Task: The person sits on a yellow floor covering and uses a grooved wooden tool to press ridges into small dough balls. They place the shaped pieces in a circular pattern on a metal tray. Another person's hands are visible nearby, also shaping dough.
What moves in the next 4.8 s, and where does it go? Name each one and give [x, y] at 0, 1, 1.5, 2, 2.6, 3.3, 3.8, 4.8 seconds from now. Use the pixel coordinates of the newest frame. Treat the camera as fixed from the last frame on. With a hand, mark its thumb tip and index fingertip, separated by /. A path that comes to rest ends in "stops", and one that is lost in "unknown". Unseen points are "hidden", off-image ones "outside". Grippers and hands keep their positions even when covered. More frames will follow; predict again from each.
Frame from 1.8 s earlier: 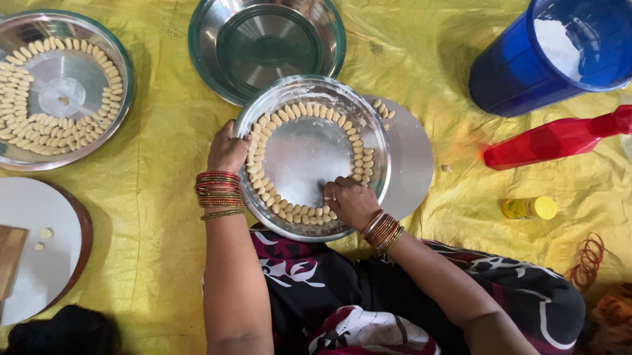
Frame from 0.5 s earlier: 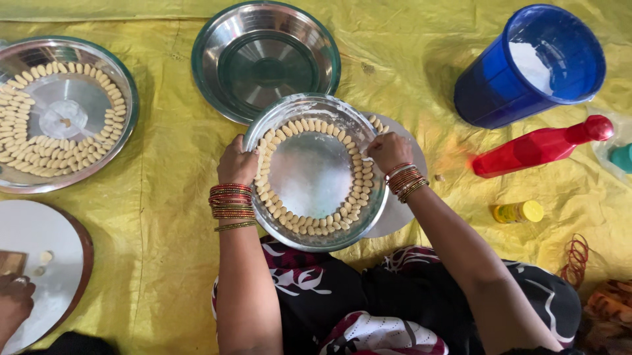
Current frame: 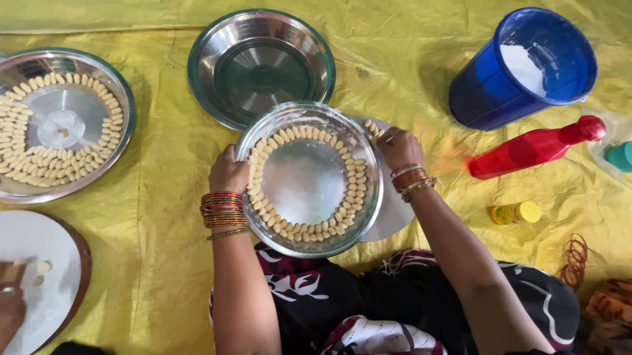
left hand: [249, 159]/[239, 150] [241, 160]/[232, 153] [242, 160]/[233, 152] [241, 159]/[234, 152] [242, 161]/[234, 153] [243, 161]/[235, 155] [242, 159]/[235, 155] [233, 163]/[231, 154]
right hand: [381, 140]/[381, 140] [383, 133]/[387, 130] [356, 153]/[352, 150] [380, 131]/[379, 125] [378, 146]/[382, 143] [355, 147]/[350, 141] [353, 149]/[350, 147] [373, 137]/[378, 130]

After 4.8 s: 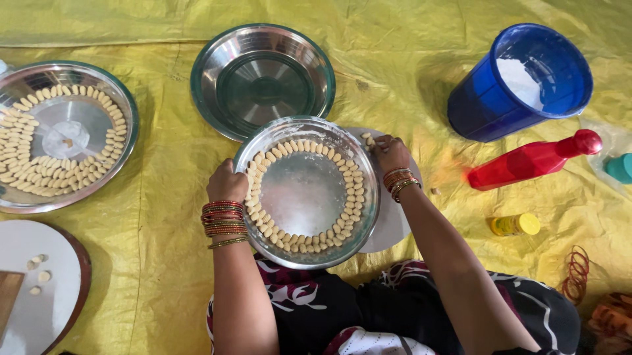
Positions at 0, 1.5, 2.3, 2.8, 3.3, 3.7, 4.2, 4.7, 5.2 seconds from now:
left hand: [237, 174]/[234, 165] [241, 170]/[238, 171] [240, 175]/[237, 169] [240, 173]/[237, 168] [241, 172]/[239, 169] [242, 170]/[239, 169] [241, 173]/[236, 166] [245, 166]/[238, 167] [246, 165]/[238, 167]
right hand: [375, 148]/[379, 142] [358, 149]/[357, 149] [375, 151]/[374, 144] [381, 143]/[381, 139] [353, 152]/[347, 150] [361, 138]/[358, 135] [368, 138]/[369, 134] [368, 129]/[369, 124] [344, 148]/[344, 145]

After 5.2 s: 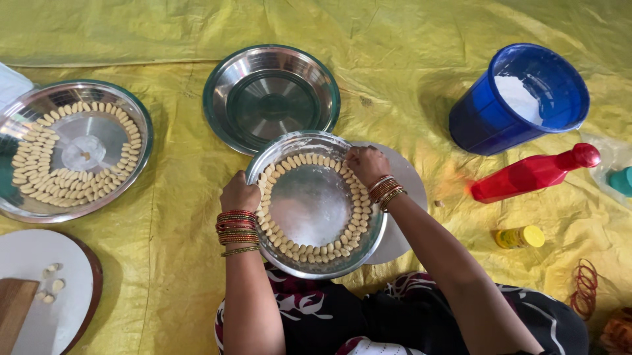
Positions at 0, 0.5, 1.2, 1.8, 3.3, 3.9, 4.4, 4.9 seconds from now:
right hand: [349, 162]/[349, 159] [376, 148]/[374, 144] [372, 163]/[372, 158] [383, 159]/[380, 156] [340, 158]/[341, 158] [337, 159]/[348, 157] [375, 160]/[376, 153] [379, 170]/[370, 161]

